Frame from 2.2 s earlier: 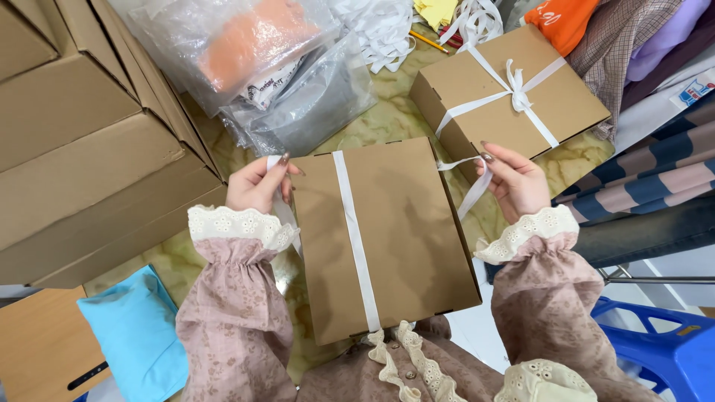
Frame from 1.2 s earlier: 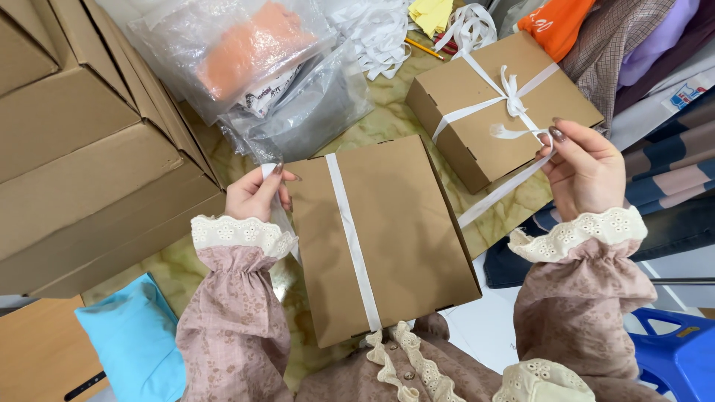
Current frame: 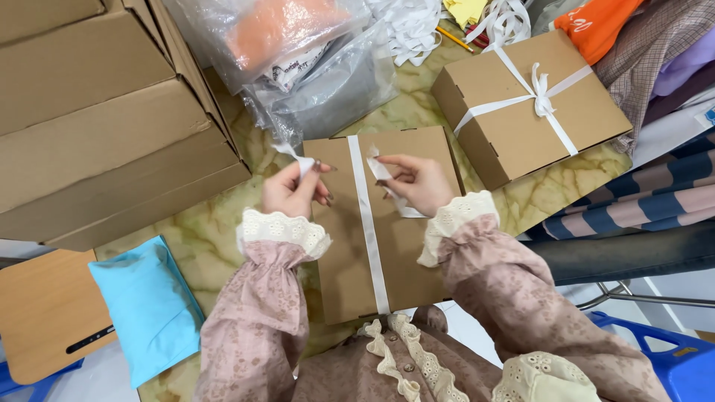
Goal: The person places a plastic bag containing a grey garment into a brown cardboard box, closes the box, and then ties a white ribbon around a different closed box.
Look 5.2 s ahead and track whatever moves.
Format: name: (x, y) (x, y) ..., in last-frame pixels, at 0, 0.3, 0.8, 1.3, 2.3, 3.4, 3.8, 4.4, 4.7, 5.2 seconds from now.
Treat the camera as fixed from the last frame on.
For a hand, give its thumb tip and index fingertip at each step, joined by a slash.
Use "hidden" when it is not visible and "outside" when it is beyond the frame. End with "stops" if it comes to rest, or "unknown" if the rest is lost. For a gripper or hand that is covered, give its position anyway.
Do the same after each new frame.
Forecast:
left hand: (319, 164)/(328, 168) (354, 215)/(351, 223) (370, 232)/(367, 229) (369, 231)/(367, 230) (359, 236)/(357, 236) (358, 231)/(358, 233) (361, 233)/(359, 231) (358, 234)/(357, 228) (356, 236)/(354, 227) (358, 238)/(354, 236)
right hand: (382, 186)/(378, 160) (391, 213)/(387, 200) (403, 220)/(403, 221) (402, 225)/(403, 226) (370, 223)/(367, 229) (369, 224)/(366, 226) (374, 239)/(368, 230) (377, 236)/(367, 229) (373, 235)/(361, 231) (368, 235)/(356, 232)

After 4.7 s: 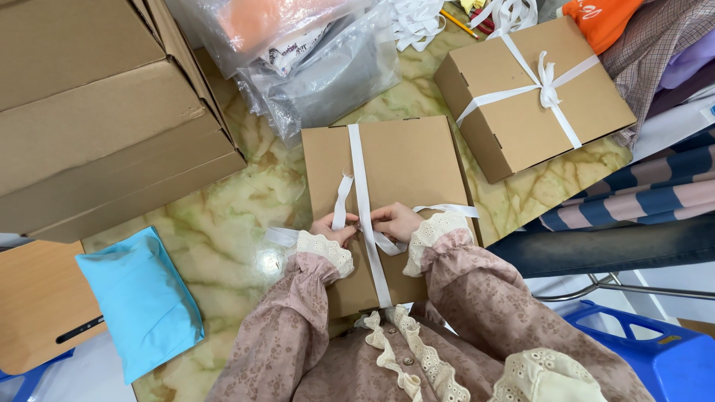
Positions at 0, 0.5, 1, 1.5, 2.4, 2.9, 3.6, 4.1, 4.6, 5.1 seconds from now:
white ribbon: (368, 226) (366, 227) (367, 231) (369, 221) (383, 225) (361, 231) (368, 231) (370, 233) (367, 232) (359, 232)
left hand: (357, 229)/(355, 220) (359, 231)/(355, 229) (341, 234)/(339, 232) (321, 227)/(318, 228) (318, 226)/(321, 238) (311, 234)/(310, 239) (286, 237)/(284, 243) (262, 237)/(262, 245) (246, 214)/(249, 227) (217, 173)/(227, 180)
right hand: (375, 228)/(362, 224) (370, 228)/(358, 226) (374, 223)/(366, 213) (344, 226)/(339, 219) (322, 238)/(327, 238) (351, 217)/(343, 204) (360, 218)/(355, 196) (359, 217)/(354, 195) (357, 217)/(354, 193) (354, 220)/(352, 195)

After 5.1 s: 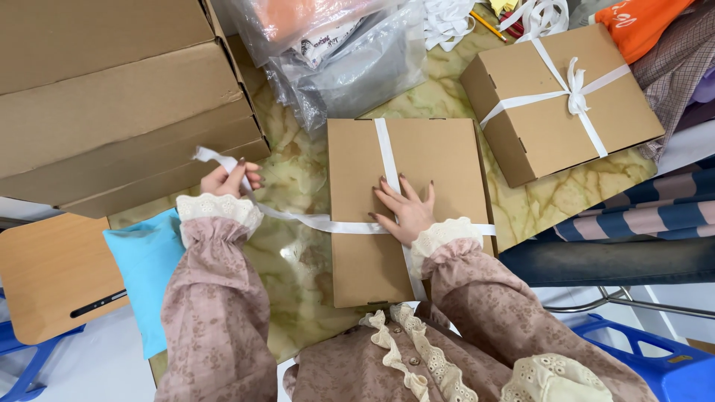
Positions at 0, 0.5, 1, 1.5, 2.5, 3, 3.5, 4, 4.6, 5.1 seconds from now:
white ribbon: (379, 228) (399, 213) (404, 227) (367, 234) (372, 239) (364, 233) (368, 232) (360, 230) (382, 231) (386, 231)
left hand: (246, 160)/(255, 167) (260, 133)/(273, 145) (289, 115)/(302, 127) (293, 115)/(295, 116) (258, 189)/(255, 192) (258, 173)/(262, 182) (308, 174)/(299, 194) (325, 180)/(316, 198) (350, 189)/(349, 173) (364, 205)/(358, 213)
right hand: (376, 215)/(375, 191) (328, 241)/(323, 223) (328, 263)/(327, 258) (359, 220)/(354, 217) (357, 215)/(353, 212) (336, 201)/(331, 199) (338, 185)/(327, 193) (345, 173)/(340, 175) (361, 179)/(365, 180) (363, 170)/(366, 174)

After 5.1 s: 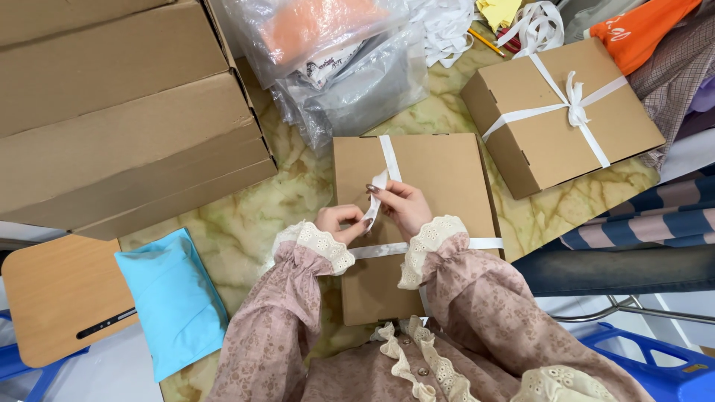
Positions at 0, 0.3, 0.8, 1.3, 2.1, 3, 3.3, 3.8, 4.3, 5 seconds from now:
brown cardboard box: (417, 226) (417, 226) (417, 226) (417, 226) (417, 226) (417, 226) (417, 226) (417, 226) (433, 235) (448, 234)
white ribbon: (393, 248) (397, 248) (406, 246) (413, 249) (411, 249) (412, 241) (412, 240) (414, 236) (408, 225) (417, 226)
left hand: (371, 223)/(365, 231) (375, 219)/(371, 234) (383, 219)/(379, 236) (384, 217)/(384, 228) (386, 226)/(384, 233) (402, 221)/(403, 221) (403, 219)/(403, 221) (394, 216)/(393, 210) (337, 249)/(318, 252) (380, 254)/(356, 279)
right hand: (369, 189)/(372, 192) (370, 191)/(375, 196) (376, 196)/(380, 198) (404, 199)/(401, 201) (410, 228)/(409, 225) (427, 218)/(421, 211) (420, 217)/(416, 217) (435, 209)/(432, 215) (487, 179)/(487, 187) (509, 170)/(512, 178)

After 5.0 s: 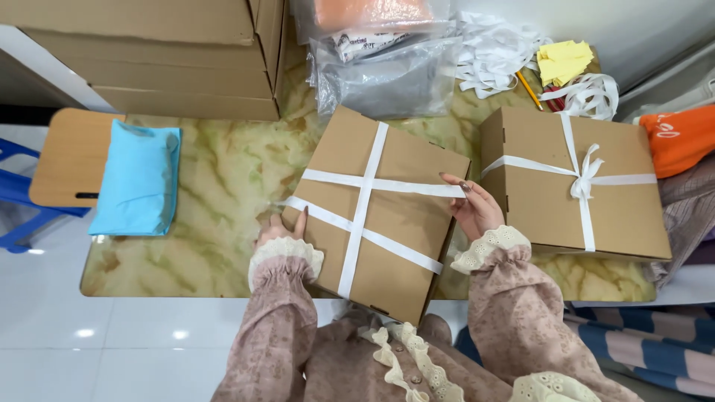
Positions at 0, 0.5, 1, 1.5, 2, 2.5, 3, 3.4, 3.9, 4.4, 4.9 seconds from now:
brown cardboard box: (373, 212) (370, 207) (366, 204) (358, 216) (347, 217) stops
white ribbon: (363, 205) (362, 198) (365, 195) (354, 200) (343, 199) (337, 196) (337, 194) (336, 198) (336, 203) (326, 199) (311, 223)
left hand: (313, 208)/(286, 224) (310, 194)/(294, 205) (298, 223)/(251, 227) (292, 235)/(252, 257) (264, 184)/(242, 190) (279, 164)/(272, 167) (271, 152)/(271, 157) (262, 155)/(266, 161) (263, 156)/(266, 161) (280, 139)/(276, 141) (312, 164)/(312, 160)
right hand: (464, 186)/(464, 194) (467, 186)/(465, 194) (459, 164)/(461, 167) (448, 176)/(449, 179) (438, 190)/(440, 193) (410, 209)/(419, 216) (407, 227)/(415, 231) (412, 240)/(420, 245) (418, 246)/(424, 251) (376, 221)/(389, 221) (303, 208)/(312, 205)

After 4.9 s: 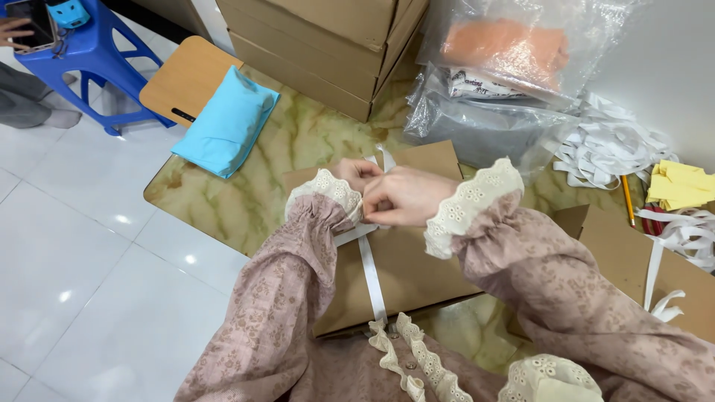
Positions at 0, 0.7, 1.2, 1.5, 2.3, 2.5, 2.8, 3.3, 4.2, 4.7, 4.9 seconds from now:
white ribbon: (363, 232) (373, 223) (373, 221) (375, 218) (382, 216) (383, 214) (385, 215) (379, 209) (375, 212) (375, 207) (375, 206)
left hand: (385, 177)/(387, 173) (362, 193)/(370, 202) (372, 192)/(366, 211) (379, 183)/(379, 194) (375, 188)/(375, 187) (376, 187)/(376, 194) (379, 186)/(370, 194) (378, 183)/(370, 193) (375, 179)/(364, 195) stops
right hand: (368, 219)/(377, 220) (360, 186)/(366, 187) (356, 167)/(357, 167) (389, 180)/(393, 174) (387, 183)/(388, 178) (388, 183)/(387, 178) (390, 186)/(389, 181) (386, 214)/(386, 209) (379, 223)/(377, 207) (385, 206)/(388, 199) (387, 200)/(393, 195)

